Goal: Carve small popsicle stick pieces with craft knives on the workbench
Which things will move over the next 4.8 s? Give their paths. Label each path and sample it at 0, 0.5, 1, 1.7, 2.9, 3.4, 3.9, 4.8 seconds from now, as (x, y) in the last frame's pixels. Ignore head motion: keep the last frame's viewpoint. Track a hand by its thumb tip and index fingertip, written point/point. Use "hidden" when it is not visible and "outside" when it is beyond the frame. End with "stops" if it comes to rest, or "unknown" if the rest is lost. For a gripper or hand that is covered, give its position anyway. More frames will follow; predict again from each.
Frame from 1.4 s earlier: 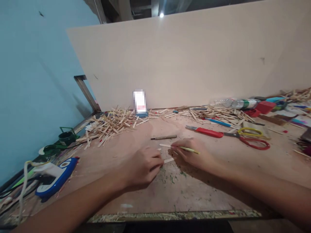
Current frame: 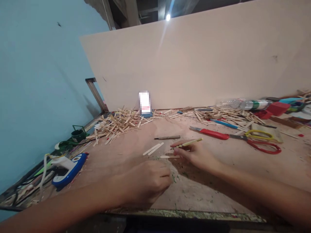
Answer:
yellow pencil: (190, 142) (186, 144) (187, 146) (187, 149) stops
left hand: (164, 184)/(162, 191) (159, 163)/(161, 169) (157, 164)/(162, 168) (157, 160)/(163, 165) stops
right hand: (174, 150)/(170, 149) (172, 153)/(172, 152) (173, 156)/(174, 156) (173, 156)/(175, 159) (172, 156)/(173, 159) (171, 153)/(172, 156) (172, 155)/(172, 157) (172, 156)/(173, 159)

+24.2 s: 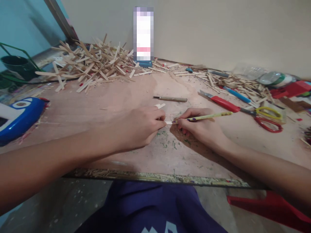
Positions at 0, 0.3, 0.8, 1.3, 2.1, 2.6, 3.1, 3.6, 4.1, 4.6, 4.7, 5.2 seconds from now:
yellow pencil: (204, 117) (205, 116) (206, 116) (208, 115) (206, 115) (211, 122) (199, 105) (207, 77) stops
wooden-handled carving knife: (170, 98) (170, 98) (170, 98) (170, 98) (170, 98) (170, 98) (170, 98) (170, 98) (170, 98) (170, 100) (171, 100) (189, 106)
popsicle stick: (169, 122) (169, 123) (170, 122) (171, 123) (171, 123) (180, 133) (177, 135) stops
popsicle stick: (157, 105) (157, 105) (157, 105) (157, 105) (157, 105) (157, 105) (157, 105) (157, 105) (157, 105) (157, 105) (154, 107) (146, 106)
left hand: (160, 127)/(161, 130) (160, 127)/(160, 130) (160, 127)/(161, 131) (159, 128)/(163, 131) (159, 128)/(163, 130) (162, 134)/(162, 138) (153, 155)/(149, 160) (165, 135)/(161, 139) (174, 100)/(178, 87) (142, 110)/(142, 114) (142, 109)/(141, 113) (144, 97)/(153, 88)
right hand: (180, 123)/(180, 126) (180, 122)/(180, 126) (181, 122)/(182, 126) (182, 122)/(184, 125) (182, 123)/(182, 126) (186, 116)/(179, 117) (207, 99)/(201, 102) (230, 45)/(196, 66) outside/(185, 41) (170, 99)/(172, 102) (171, 99)/(173, 100) (191, 111)/(189, 113)

